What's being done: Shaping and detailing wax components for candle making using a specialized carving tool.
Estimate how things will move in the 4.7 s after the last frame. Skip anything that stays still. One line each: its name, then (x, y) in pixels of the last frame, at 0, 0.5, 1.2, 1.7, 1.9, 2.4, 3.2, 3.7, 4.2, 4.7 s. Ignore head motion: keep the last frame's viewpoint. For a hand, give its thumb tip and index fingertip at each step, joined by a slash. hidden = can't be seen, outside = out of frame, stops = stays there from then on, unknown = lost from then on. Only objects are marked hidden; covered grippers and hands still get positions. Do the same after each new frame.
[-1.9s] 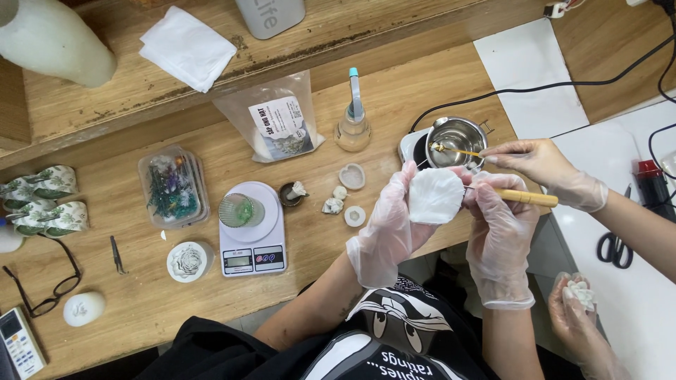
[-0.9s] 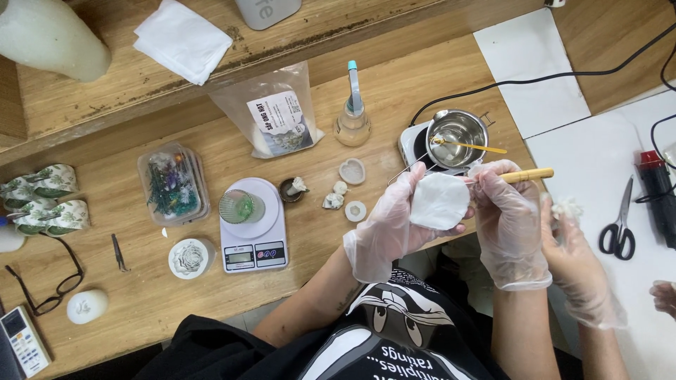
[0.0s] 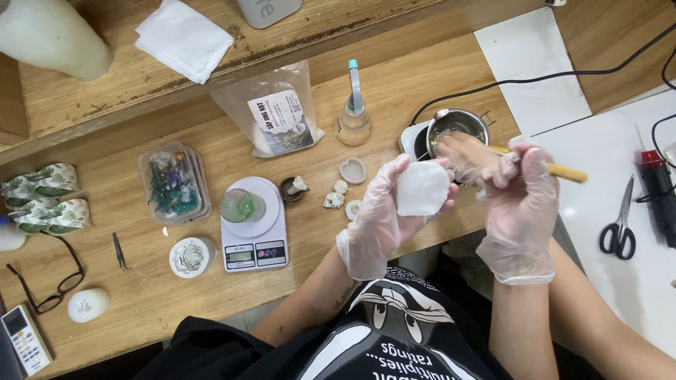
wooden-handled carving tool: (555, 170) (448, 191) (474, 212) (490, 217) (493, 213) (413, 199) (370, 186) (376, 185) (384, 196) (384, 196)
thin white wax petal: (423, 188) (436, 180) (421, 193) (425, 195) (425, 194) (358, 206) (268, 236) (251, 285) (281, 229) (320, 222)
white silicone petal mold: hidden hidden hidden (327, 183) (325, 214) (323, 218) (320, 223) stops
steel melting pot with wire handle: (457, 133) (457, 133) (457, 133) (457, 133) (457, 133) (457, 133) (457, 133) (482, 139) (532, 148) (532, 148)
left hand: (402, 155)/(442, 163) (450, 211)/(441, 156) (431, 218)/(413, 160) (310, 166)/(326, 165) (321, 200)/(323, 199) (316, 199)/(336, 197) (235, 241)/(264, 220) (220, 303)/(242, 275) (251, 233)/(269, 220) (290, 220)/(310, 209)
right hand: (536, 152)/(517, 157) (463, 167)/(424, 164) (437, 189)/(417, 180) (452, 190)/(434, 183) (453, 189)/(434, 181) (374, 192)/(366, 197) (357, 199)/(377, 212) (370, 197)/(385, 201) (461, 176)/(432, 184) (518, 194)/(507, 194)

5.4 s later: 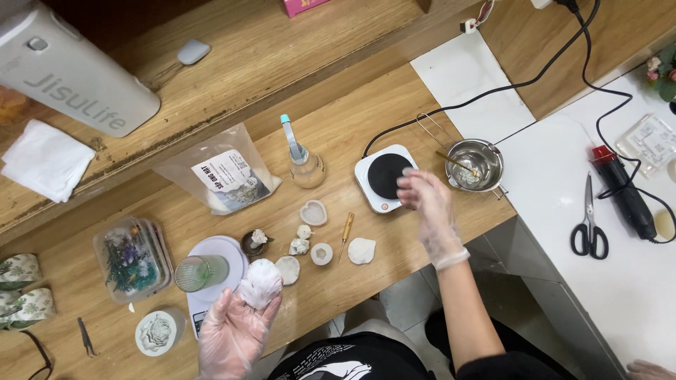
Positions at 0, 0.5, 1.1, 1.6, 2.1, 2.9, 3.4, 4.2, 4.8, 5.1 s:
thin white wax petal: (260, 283) (235, 298) (246, 286) (274, 281) (271, 287) (248, 315) (248, 316) (211, 310) (195, 324) (228, 308)
steel melting pot with wire handle: (474, 166) (474, 166) (487, 170) (489, 186) (470, 175) (391, 158) (391, 164) (391, 171) stops
left hand: (225, 290)/(249, 272) (199, 306)/(240, 286) (210, 290)/(247, 274) (240, 281)/(274, 269) (240, 288)/(271, 273) (212, 324)/(239, 299) (211, 326)/(231, 298) (160, 336)/(196, 303) (172, 340)/(203, 303) (194, 324)/(209, 289)
right hand: (412, 177)/(406, 174) (434, 128)/(420, 126) (438, 178)/(427, 177) (474, 229)/(469, 230) (462, 221)/(452, 217) (381, 200)/(373, 200) (373, 213)/(365, 217) (410, 233)/(408, 233) (194, 328)/(183, 321) (230, 311)/(230, 297)

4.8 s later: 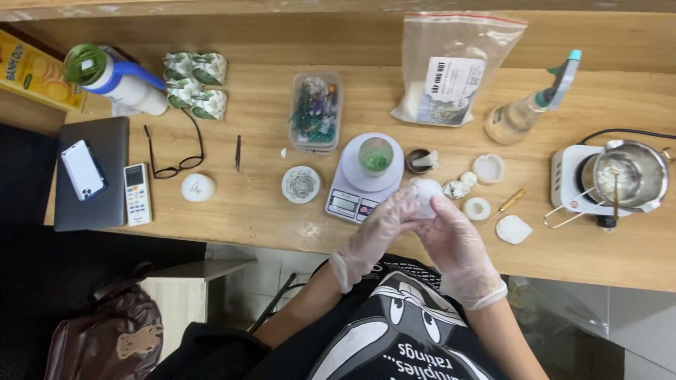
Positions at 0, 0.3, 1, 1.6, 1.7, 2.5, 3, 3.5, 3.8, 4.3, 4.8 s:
thin white wax petal: (425, 197) (438, 202) (504, 253) (500, 185) (492, 180) (483, 195) (500, 190) (505, 197) (505, 195) (506, 185) (514, 193)
white wax flower bud with wick: (427, 160) (427, 160) (430, 158) (484, 173) (482, 167) (483, 180) (482, 185) (486, 186) (485, 186) hidden hidden
left hand: (405, 198)/(420, 185) (412, 197)/(415, 177) (430, 163)/(427, 151) (468, 185)/(484, 174) (456, 179)/(477, 170) (471, 209)/(478, 179) (474, 203)/(468, 170) (476, 206)/(477, 172) (473, 207)/(476, 171) (470, 198)/(477, 172) (485, 204)/(494, 171)
right hand: (436, 201)/(416, 189) (446, 206)/(440, 195) (513, 258)/(508, 246) (496, 195)/(498, 181) (488, 187)/(493, 176) (492, 202)/(521, 191) (494, 208)/(504, 185) (483, 206)/(496, 184) (479, 208)/(484, 186) (477, 202)/(480, 185) (496, 212)/(510, 191)

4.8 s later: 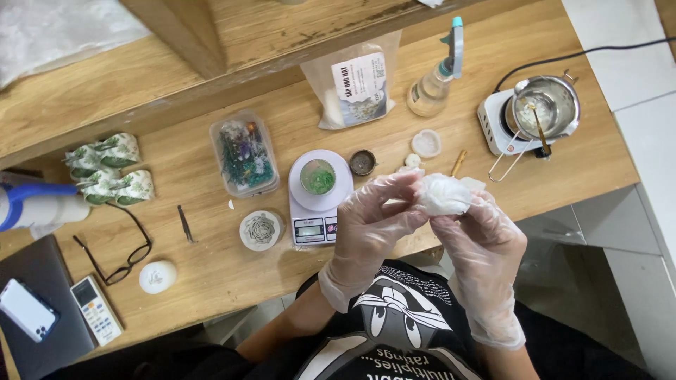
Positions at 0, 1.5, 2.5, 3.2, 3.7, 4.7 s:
thin white wax petal: (444, 195) (562, 143) (535, 108) (543, 113) (532, 96) (558, 85)
long gold spoon: (540, 129) (540, 129) (544, 120) (555, 122) (610, 108) (610, 110)
left hand: (423, 214)/(418, 180) (541, 129)/(577, 117) (519, 93)/(539, 93) (533, 100)/(547, 99) (528, 83)/(538, 85) (551, 71)/(564, 72)
right hand: (435, 219)/(440, 194) (652, 140)/(666, 112) (600, 119)/(599, 115) (610, 123)/(602, 115) outside outside

